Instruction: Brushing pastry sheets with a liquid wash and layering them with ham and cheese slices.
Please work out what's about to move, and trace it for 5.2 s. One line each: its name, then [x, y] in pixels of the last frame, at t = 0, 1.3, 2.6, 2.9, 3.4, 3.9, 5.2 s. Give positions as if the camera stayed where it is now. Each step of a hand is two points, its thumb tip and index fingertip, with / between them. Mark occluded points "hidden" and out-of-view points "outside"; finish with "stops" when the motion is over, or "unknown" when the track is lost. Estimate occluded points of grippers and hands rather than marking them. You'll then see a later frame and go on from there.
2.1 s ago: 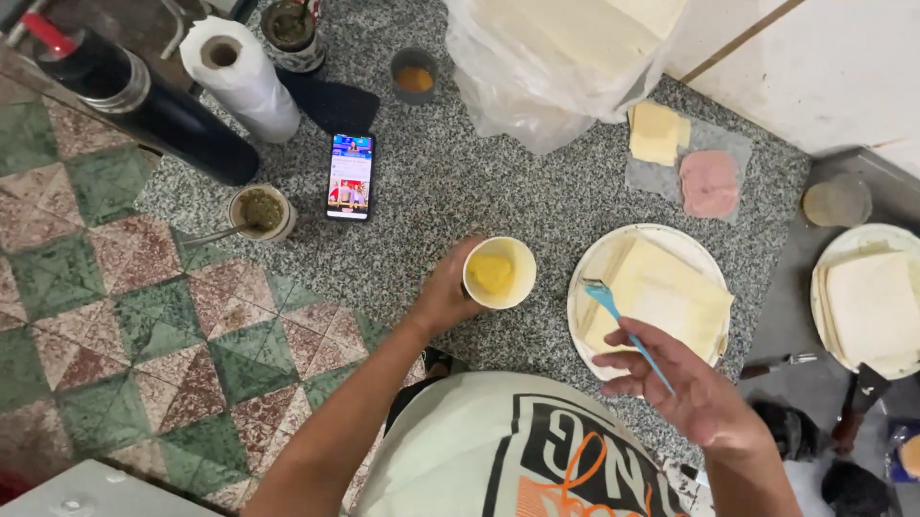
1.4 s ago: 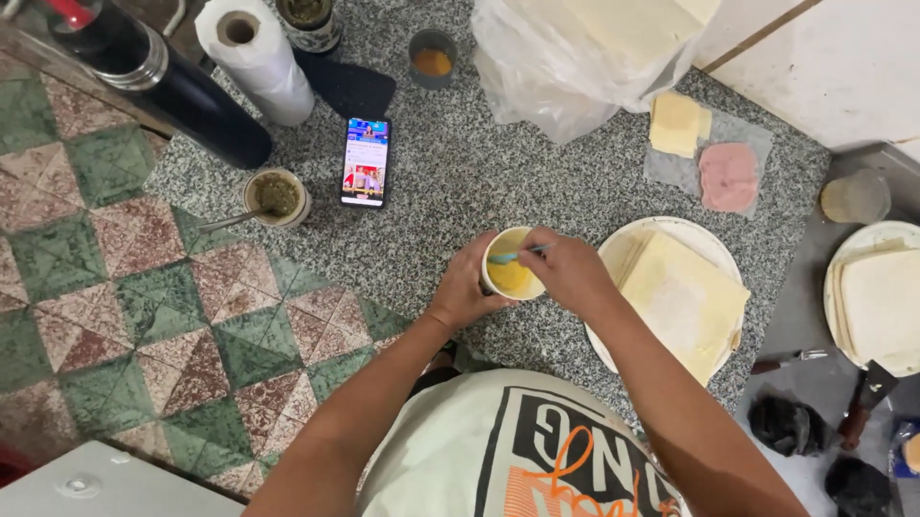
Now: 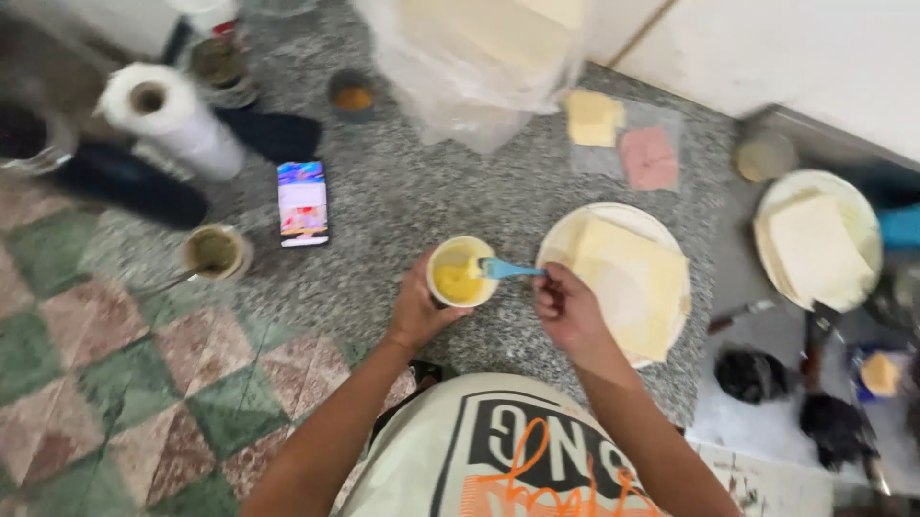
white cup of yellow wash: [461, 273] [445, 254] stops
light blue pastry brush: [512, 270] [689, 282] [634, 278] [654, 255] [647, 262] [692, 276] [694, 313]
left hand: [478, 311]/[445, 247] [455, 294]/[418, 249] [453, 288]/[425, 251] [436, 301]/[412, 279] [573, 267]/[579, 259] [592, 220]/[584, 234] [592, 328]/[565, 285]
right hand: [548, 269]/[547, 270] [703, 300]/[703, 288] [658, 286]/[648, 278] [682, 259]/[675, 255] [677, 270]/[669, 268] [724, 295]/[717, 289] [718, 342]/[709, 330]

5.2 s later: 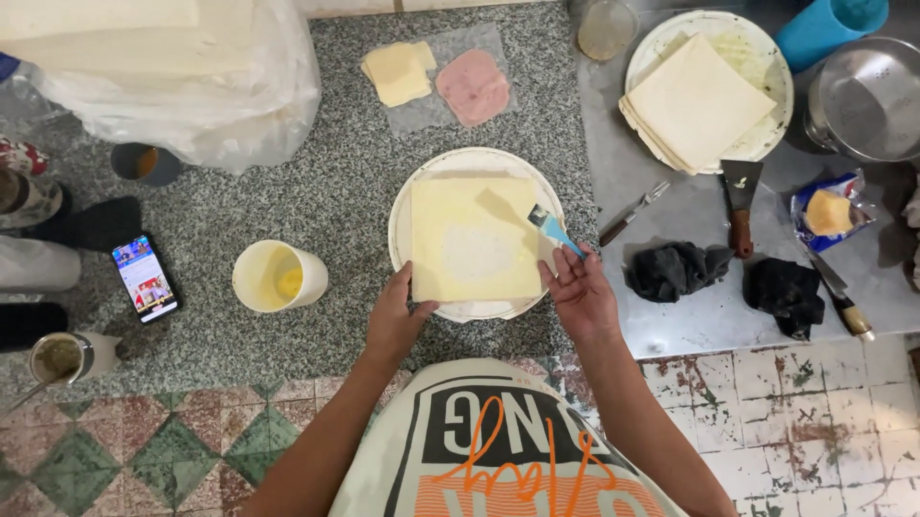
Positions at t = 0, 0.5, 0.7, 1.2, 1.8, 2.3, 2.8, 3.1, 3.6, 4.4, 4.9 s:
light blue pastry brush: [561, 236] [484, 218] [510, 208] [509, 206] [310, 264] [236, 267] [250, 285] [273, 272] [509, 242] [494, 213] [462, 263]
left hand: [437, 296]/[407, 261] [422, 303]/[404, 269] [420, 304]/[404, 269] [418, 306]/[403, 270] [314, 336]/[315, 324] [270, 324]/[251, 311] [253, 319]/[240, 302] [257, 320]/[241, 303] [344, 340]/[340, 324] [420, 306]/[408, 282] [424, 307]/[411, 288]
right hand: [594, 257]/[582, 247] [501, 218]/[504, 214] [525, 209]/[528, 205] [530, 208]/[533, 204] [320, 264]/[313, 256] [226, 265]/[233, 259] [245, 291]/[253, 285] [280, 256]/[288, 250] [544, 245]/[529, 240] [506, 216]/[497, 208] [475, 262]/[468, 255]

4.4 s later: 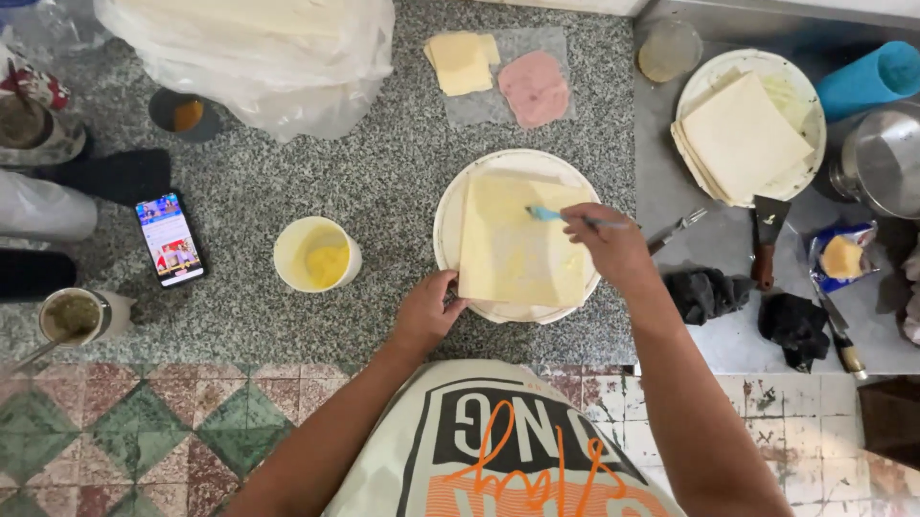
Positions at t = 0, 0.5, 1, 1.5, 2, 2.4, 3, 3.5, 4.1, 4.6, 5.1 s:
light blue pastry brush: [561, 215] [524, 261] [507, 281] [509, 237] [529, 272] [527, 296] [311, 257] [298, 254] [527, 231] [546, 252] [539, 281]
left hand: [466, 299]/[454, 273] [468, 300]/[456, 280] [471, 300]/[459, 281] [470, 299]/[458, 280] [469, 299]/[459, 283] [469, 300]/[459, 283] [370, 317]/[363, 308] [328, 309]/[313, 291] [378, 318]/[376, 300] [468, 297]/[456, 269] [474, 298]/[457, 273]
right hand: [574, 219]/[563, 210] [540, 261]/[530, 254] [526, 307]/[508, 299] [531, 256]/[522, 247] [549, 287]/[533, 276] [549, 323]/[527, 313] [311, 253]/[311, 247] [291, 257]/[299, 250] [564, 237]/[547, 227] [562, 287]/[552, 269] [562, 306]/[544, 290]

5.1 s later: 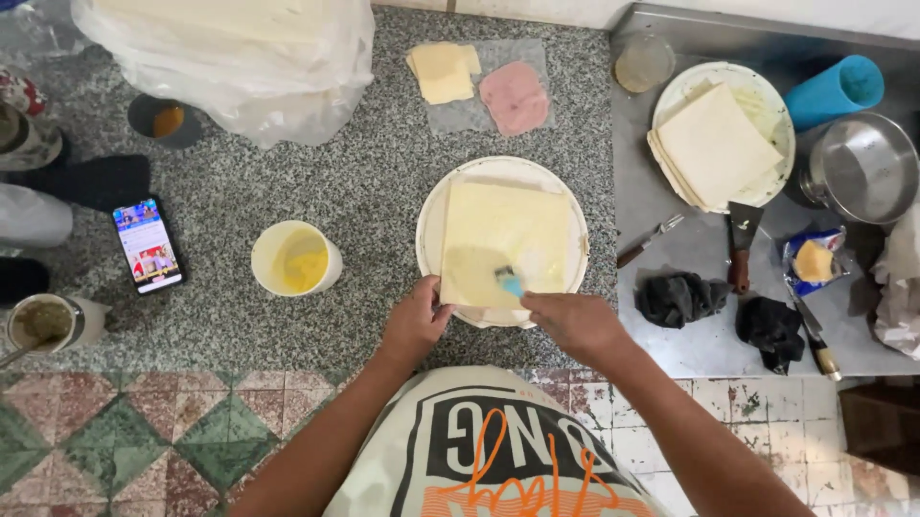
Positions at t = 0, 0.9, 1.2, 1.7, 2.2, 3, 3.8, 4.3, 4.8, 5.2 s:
light blue pastry brush: [516, 289] [578, 242] [551, 299] [536, 303] [546, 298] [284, 256] [328, 246] [559, 239] [500, 254] [501, 305]
left hand: [452, 305]/[436, 281] [453, 307]/[437, 282] [454, 308]/[438, 284] [455, 309]/[440, 285] [452, 310]/[438, 286] [303, 317]/[297, 307] [298, 320]/[290, 301] [403, 317]/[402, 296] [444, 307]/[434, 286] [443, 309]/[437, 289]
right hand: [539, 314]/[521, 297] [601, 257]/[597, 249] [568, 311]/[564, 302] [558, 307]/[550, 305] [572, 319]/[554, 306] [278, 252]/[280, 248] [353, 230]/[349, 222] [578, 245]/[581, 237] [510, 274]/[502, 263] [522, 326]/[507, 314]

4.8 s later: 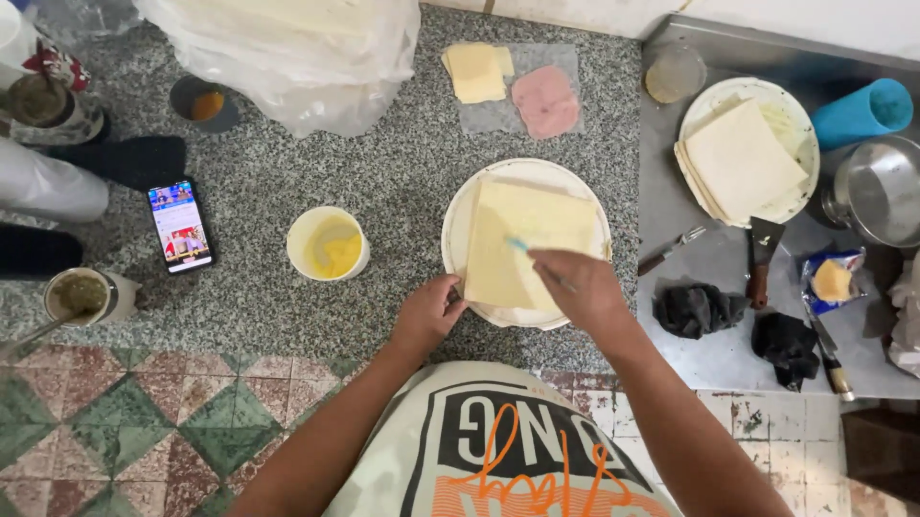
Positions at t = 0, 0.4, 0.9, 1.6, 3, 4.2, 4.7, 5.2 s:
light blue pastry brush: [526, 250] [523, 301] [529, 302] [594, 229] [587, 260] [431, 255] [340, 210] [340, 210]
left hand: [466, 299]/[456, 278] [465, 302]/[458, 282] [468, 300]/[460, 279] [470, 298]/[465, 275] [476, 300]/[465, 280] [352, 291]/[322, 283] [343, 261]/[350, 254] [436, 218]/[431, 228]
right hand: [535, 270]/[528, 259] [544, 322]/[529, 310] [550, 319]/[537, 308] [603, 240]/[601, 228] [613, 293]/[605, 273] [433, 271]/[421, 260] [370, 250]/[360, 223] [573, 338]/[573, 321]

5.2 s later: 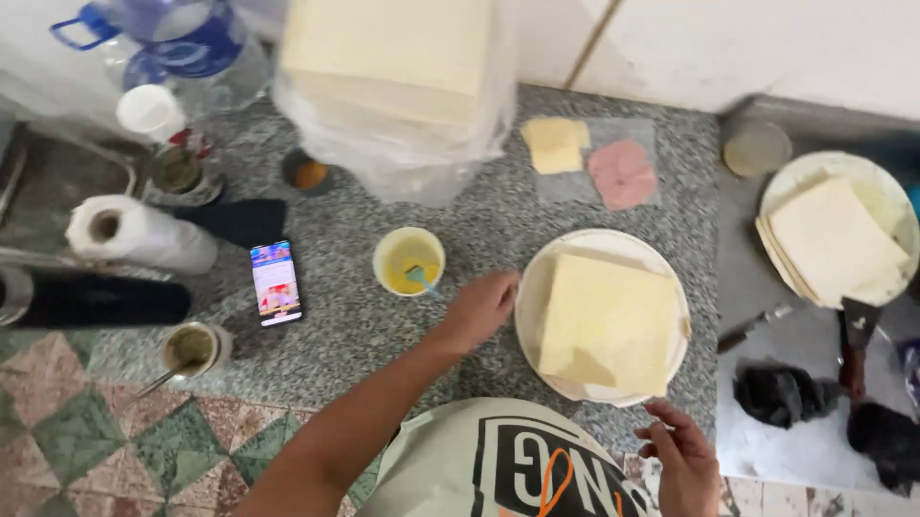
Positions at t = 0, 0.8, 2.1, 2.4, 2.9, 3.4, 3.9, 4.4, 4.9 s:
pale yellow cheese slice: [553, 145] [563, 139] [568, 109] [650, 163] [585, 309] [590, 281] stops
left hand: [515, 292]/[510, 302] [557, 161]/[568, 158] [560, 115]/[567, 110] [633, 160]/[640, 139] [566, 297]/[564, 277] [571, 269]/[562, 249] [558, 263]/[563, 250] [554, 263]/[561, 252] [538, 314]/[534, 293]

